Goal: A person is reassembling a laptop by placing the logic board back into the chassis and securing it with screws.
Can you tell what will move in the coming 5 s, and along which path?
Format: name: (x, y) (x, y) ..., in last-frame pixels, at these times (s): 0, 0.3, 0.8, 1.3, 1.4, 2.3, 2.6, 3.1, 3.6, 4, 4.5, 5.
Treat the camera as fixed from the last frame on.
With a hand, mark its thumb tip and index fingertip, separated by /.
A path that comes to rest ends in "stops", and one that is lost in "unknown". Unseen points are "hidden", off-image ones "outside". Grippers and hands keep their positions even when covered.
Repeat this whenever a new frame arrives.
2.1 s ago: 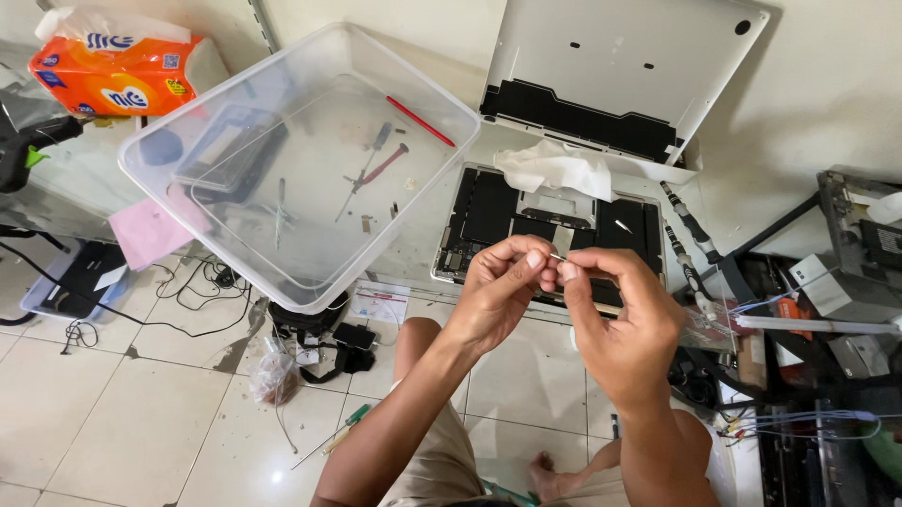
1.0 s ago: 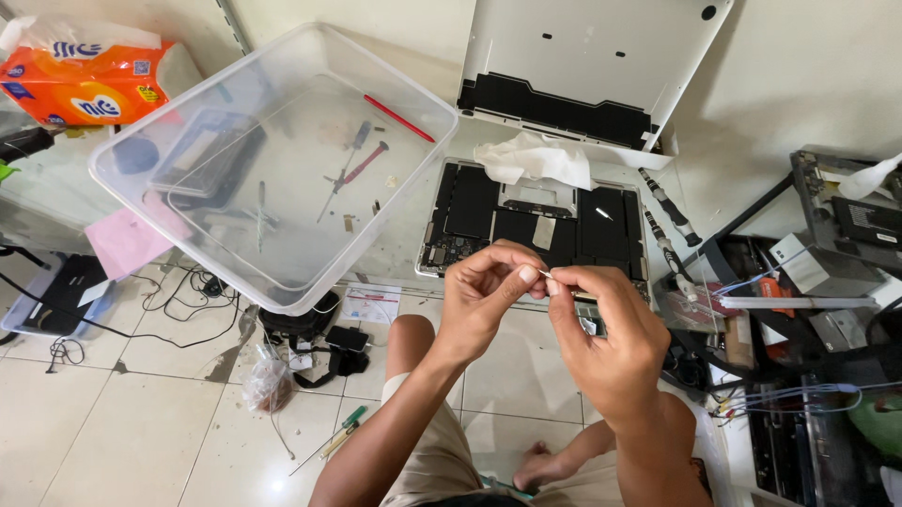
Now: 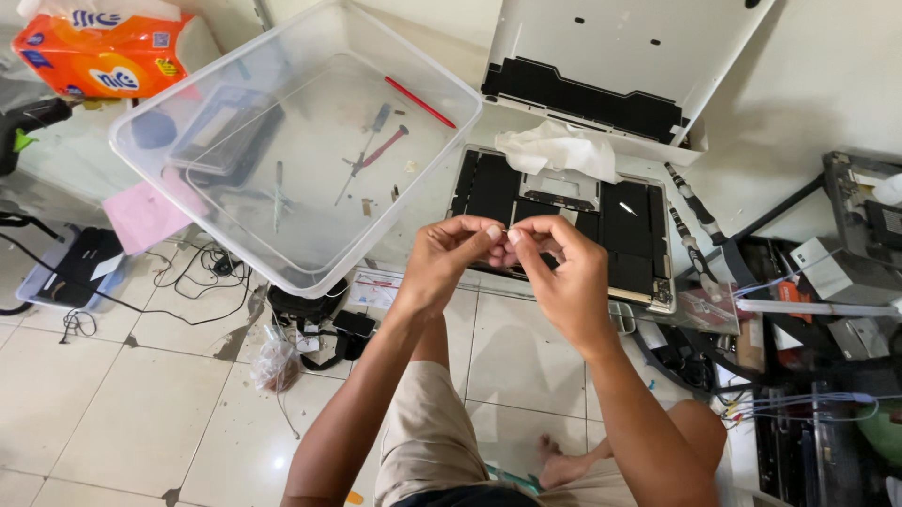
small thin flex connector piece: (505, 232) (492, 220) (491, 215) (496, 213) (496, 213) hidden hidden hidden hidden hidden hidden (487, 208)
left hand: (501, 239)/(504, 236) (490, 225)/(492, 226) (484, 221)/(488, 223) (491, 219)/(494, 221) (490, 219)/(495, 221) (579, 224)/(577, 223) (559, 199)/(559, 198) (458, 185)/(463, 187) (294, 199)/(292, 203) (265, 198)/(270, 199) (271, 195)/(274, 196) (466, 214)/(471, 216)
right hand: (522, 239)/(517, 239) (506, 228)/(502, 226) (502, 223)/(501, 220) (510, 222)/(506, 218) (510, 222)/(507, 218) (708, 241)/(708, 242) (721, 253)/(719, 254) (694, 246)/(707, 248) (493, 148)/(484, 150) (397, 116)/(401, 125) (399, 120)/(404, 131) (503, 220)/(499, 220)

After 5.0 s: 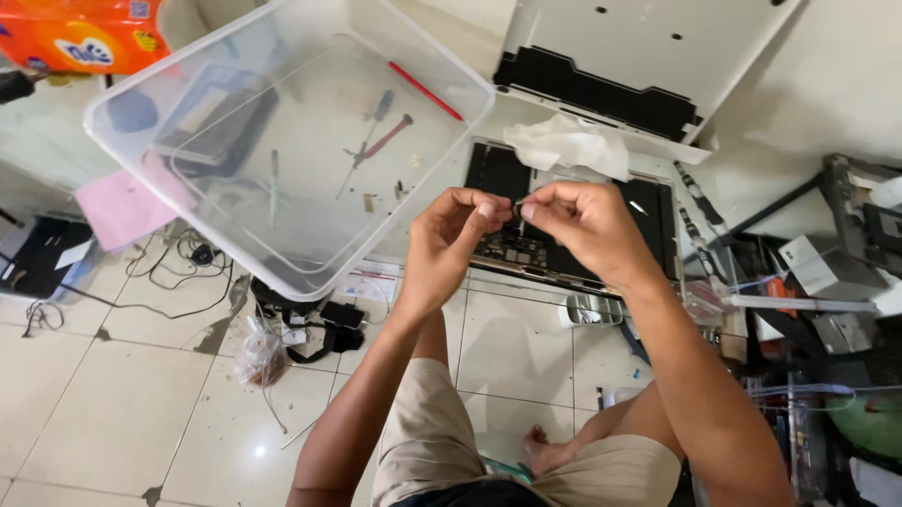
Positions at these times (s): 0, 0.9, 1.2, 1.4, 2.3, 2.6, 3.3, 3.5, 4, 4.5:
small thin flex connector piece: (513, 207) (524, 225) (498, 213) (490, 216) (480, 226) (490, 226) (513, 211) (499, 209) (482, 214) (458, 237)
left hand: (493, 214)/(497, 215) (520, 239)/(517, 231) (489, 224)/(486, 219) (479, 227)/(479, 222) (461, 225)/(465, 222) (469, 225)/(472, 222) (489, 211)/(493, 210) (473, 211)/(477, 211) (452, 217)/(461, 216) (441, 243)/(442, 239)
right hand: (528, 220)/(523, 220) (530, 230)/(525, 236) (512, 220)/(506, 223) (504, 221)/(498, 223) (518, 236)/(491, 236) (509, 237)/(507, 234) (584, 354)/(531, 364) (552, 311)/(525, 301) (497, 223)/(494, 219) (462, 230)/(470, 240)

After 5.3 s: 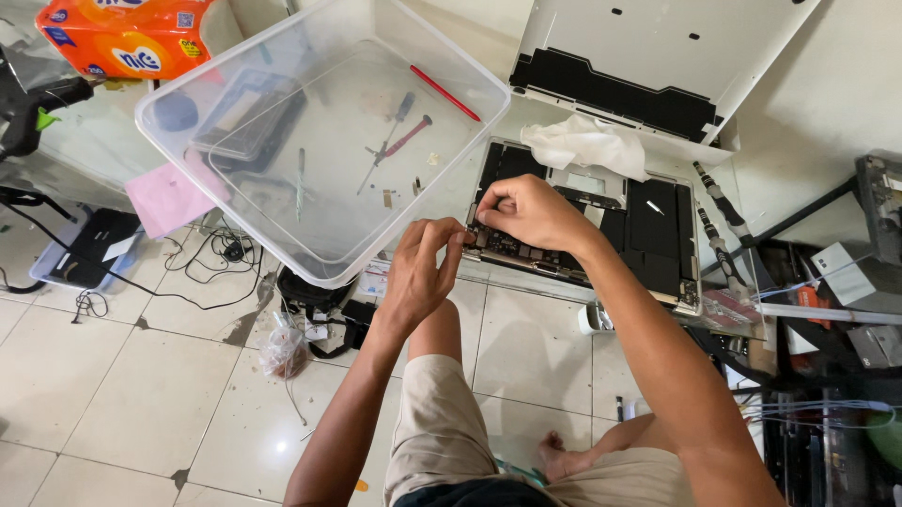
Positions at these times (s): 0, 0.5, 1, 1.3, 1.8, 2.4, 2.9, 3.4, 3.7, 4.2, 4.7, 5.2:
small thin flex connector piece: (472, 231) (470, 228) hidden hidden hidden hidden hidden (492, 212) (490, 209) hidden hidden hidden
left hand: (462, 241)/(464, 236) (459, 243)/(464, 238) (455, 234)/(458, 229) (458, 224)/(461, 223) (471, 224)/(474, 232) (479, 233)/(478, 242) (492, 222)/(493, 219) (489, 221)/(494, 222) (489, 219)/(495, 225) (479, 221)/(487, 215) (469, 270)/(488, 267) (483, 269)/(488, 267)
right hand: (483, 226)/(485, 232) (479, 241)/(480, 239) (497, 228)/(492, 229) (700, 231)/(708, 232) (714, 269)/(728, 273) (719, 265)/(740, 260) (580, 238)/(562, 232) (508, 228)/(499, 217) (504, 225)/(501, 222) (517, 210)/(517, 209) (512, 227)/(509, 224) (502, 249)/(500, 248)

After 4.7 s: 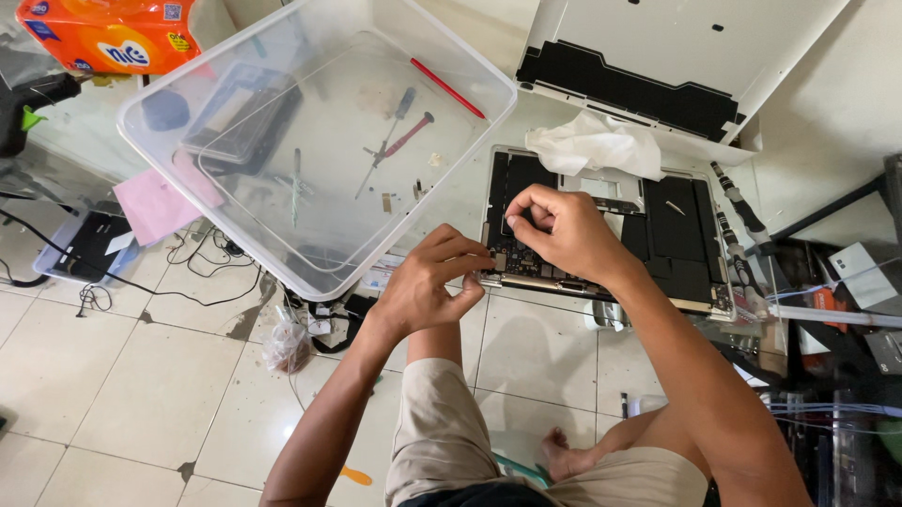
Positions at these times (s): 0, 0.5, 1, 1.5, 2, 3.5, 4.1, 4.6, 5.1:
small thin flex connector piece: hidden hidden (496, 256) (495, 255) (540, 216) (565, 232) (557, 234) (545, 239) (524, 235)
left hand: (474, 280)/(494, 278) (489, 279)/(494, 277) (494, 272)/(485, 264) (491, 271)/(490, 269) (532, 228)/(531, 223) (555, 245)/(561, 242) (551, 248)/(550, 244) (542, 256)/(538, 251) (526, 258)/(519, 244)
right hand: (519, 233)/(516, 230) (509, 256)/(507, 255) (510, 253)/(510, 253) (514, 249)/(510, 248) (561, 230)/(559, 216) (574, 233)/(573, 229) (562, 235)/(564, 228) (551, 241)/(552, 237) (534, 235)/(529, 235)

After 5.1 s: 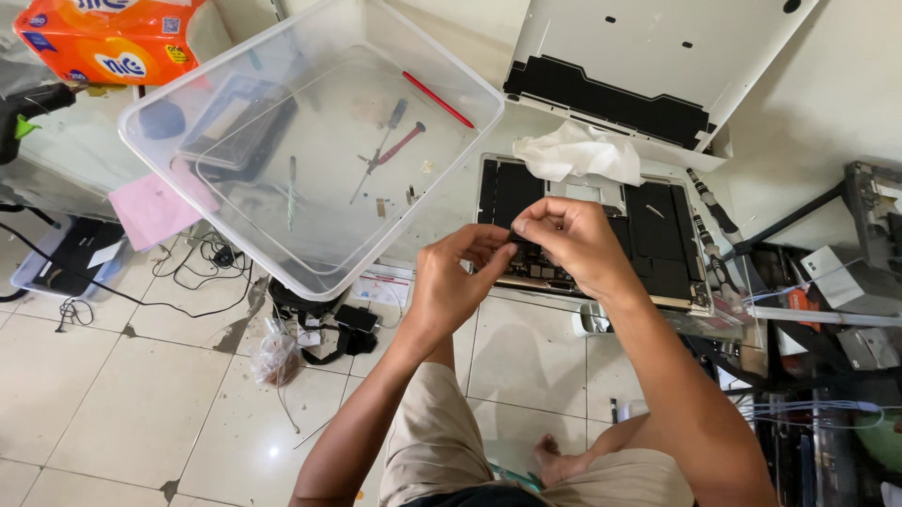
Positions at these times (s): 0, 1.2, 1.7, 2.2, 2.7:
small thin flex connector piece: (512, 235) (476, 249) stops
left hand: (514, 257)/(507, 244) (471, 263)/(476, 258) stops
right hand: (521, 235)/(517, 235) (482, 253)/(488, 257) (527, 233)/(497, 237) (497, 218)/(497, 218) (498, 244)/(490, 232)

